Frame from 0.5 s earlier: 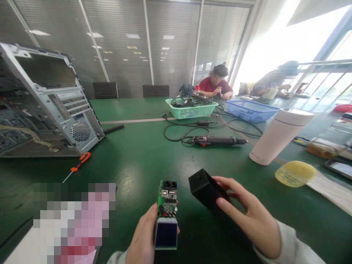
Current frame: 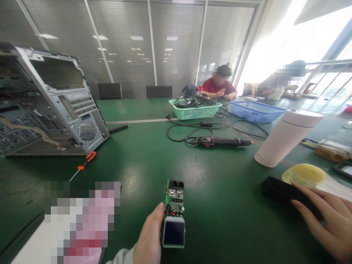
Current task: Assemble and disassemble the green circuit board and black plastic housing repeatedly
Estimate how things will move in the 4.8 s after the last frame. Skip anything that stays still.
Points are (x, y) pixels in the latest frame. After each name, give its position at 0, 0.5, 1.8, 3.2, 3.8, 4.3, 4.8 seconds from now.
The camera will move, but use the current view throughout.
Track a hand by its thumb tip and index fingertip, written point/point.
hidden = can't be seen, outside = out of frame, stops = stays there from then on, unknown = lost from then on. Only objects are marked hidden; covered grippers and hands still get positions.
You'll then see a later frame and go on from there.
green circuit board with display: (174, 213) (180, 216) (205, 214) (315, 192) (303, 197) (301, 199) hidden
black plastic housing: (250, 194) (282, 193) (301, 205) (301, 205) (301, 205) (301, 205) hidden
left hand: (164, 208)/(173, 207) (163, 205)/(175, 203) (184, 241)/(181, 197) (178, 226)/(188, 212) stops

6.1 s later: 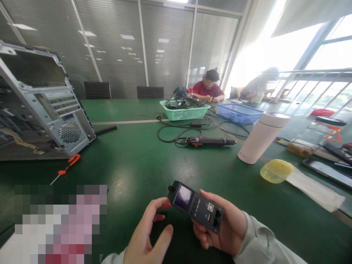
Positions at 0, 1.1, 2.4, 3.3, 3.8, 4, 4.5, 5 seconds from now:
green circuit board with display: (190, 200) (190, 214) (160, 209) (161, 208) (166, 212) stops
black plastic housing: (198, 208) (194, 219) (201, 211) (199, 202) (254, 189) (274, 194) stops
left hand: (165, 223)/(169, 202) (173, 221)/(173, 212) (147, 209)/(155, 204) (151, 211)/(156, 212) unknown
right hand: (195, 188)/(196, 220) (189, 228)/(190, 194) (194, 227)/(191, 184) (204, 190)/(191, 203) (256, 193)/(254, 176) (277, 197)/(276, 182) (248, 211)/(240, 194) (195, 215)/(187, 192)

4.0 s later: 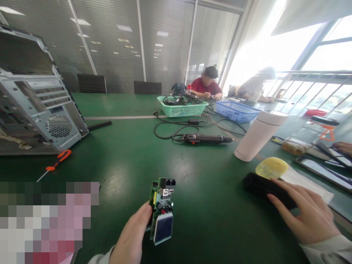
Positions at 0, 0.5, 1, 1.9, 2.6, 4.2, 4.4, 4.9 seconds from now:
green circuit board with display: (163, 210) (162, 210) (161, 210) (179, 223) (283, 174) hidden (279, 187) (228, 195)
black plastic housing: (268, 191) (273, 192) (273, 192) (273, 192) (273, 192) hidden (274, 195) (223, 203)
left hand: (141, 219)/(145, 209) (143, 213)/(147, 206) (154, 201)/(160, 195) (174, 248)/(168, 202) (161, 228)/(169, 205) (159, 222)/(170, 211) (159, 221)/(169, 210) (158, 222)/(165, 200)
right hand: (270, 194)/(270, 179) (243, 208)/(236, 191) (189, 213)/(182, 190) (189, 240)/(183, 221) (285, 179)/(286, 164) unknown

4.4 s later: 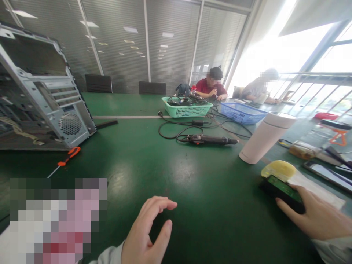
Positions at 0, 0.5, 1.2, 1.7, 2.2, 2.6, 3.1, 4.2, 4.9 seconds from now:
green circuit board with display: (286, 191) (233, 196) (185, 209) (195, 196) (187, 203) (189, 205) (191, 210) (190, 231) (164, 208)
black plastic housing: (282, 197) (232, 201) (185, 219) (206, 204) (190, 212) (193, 212) (196, 214) (183, 205) (200, 199)
left hand: (165, 218)/(175, 207) (163, 218)/(170, 198) (170, 217)/(170, 194) (159, 207)/(171, 202) (164, 210)/(168, 192) (170, 217)/(173, 199) (174, 219)/(175, 205) (175, 231)/(182, 211) (153, 211)/(161, 202)
right hand: (274, 191)/(279, 191) (233, 203)/(230, 179) (192, 227)/(186, 209) (201, 187)/(202, 218) (195, 211)/(189, 199) (200, 212)/(193, 189) (195, 219)/(194, 187) (191, 247)/(186, 214) (199, 208)/(196, 179)

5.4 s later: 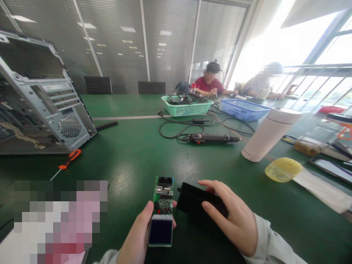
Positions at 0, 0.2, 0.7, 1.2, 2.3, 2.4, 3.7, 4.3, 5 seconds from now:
green circuit board with display: (162, 210) (162, 210) (160, 207) (159, 207) (158, 203) (159, 200) (182, 218) (183, 229) (203, 204)
black plastic housing: (201, 204) (207, 206) (214, 200) (214, 187) (279, 198) (299, 202) stops
left hand: (154, 197)/(174, 206) (154, 197)/(172, 204) (159, 201)/(170, 204) (157, 200)/(170, 203) (150, 196)/(169, 199) (153, 197)/(166, 197) (175, 233)/(169, 200) (184, 247)/(179, 210) (176, 246)/(177, 199)
right hand: (205, 199)/(198, 185) (210, 188)/(201, 187) (214, 194)/(196, 200) (214, 191)/(209, 174) unknown

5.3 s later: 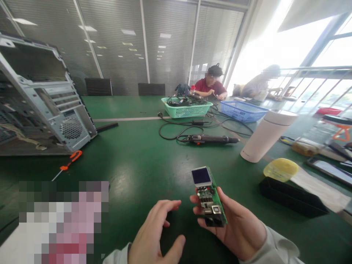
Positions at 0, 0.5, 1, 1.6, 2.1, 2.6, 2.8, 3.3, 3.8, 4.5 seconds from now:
green circuit board with display: (208, 197) (296, 184) (287, 189) (296, 195) (292, 196) (187, 207) (184, 205) (186, 208) (187, 210) (191, 201)
black plastic housing: (292, 198) (292, 198) (292, 198) (290, 204) (290, 207) (188, 217) (185, 218) (187, 220) (199, 216) (192, 209)
left hand: (175, 236)/(181, 204) (174, 233)/(186, 215) (174, 231)/(187, 219) (175, 233)/(187, 219) (174, 234)/(187, 219) (169, 222)/(168, 193) (168, 215)/(167, 194) (169, 217)/(167, 194) (164, 211)/(171, 199) (165, 212)/(164, 190)
right hand: (217, 188)/(199, 193) (302, 192)/(298, 170) (297, 197)/(286, 184) (302, 198)/(289, 186) (282, 199)/(285, 187) (189, 220)/(186, 195) (182, 222)/(182, 198) (188, 226)/(182, 207) (193, 190)/(193, 224) (194, 212)/(188, 194)

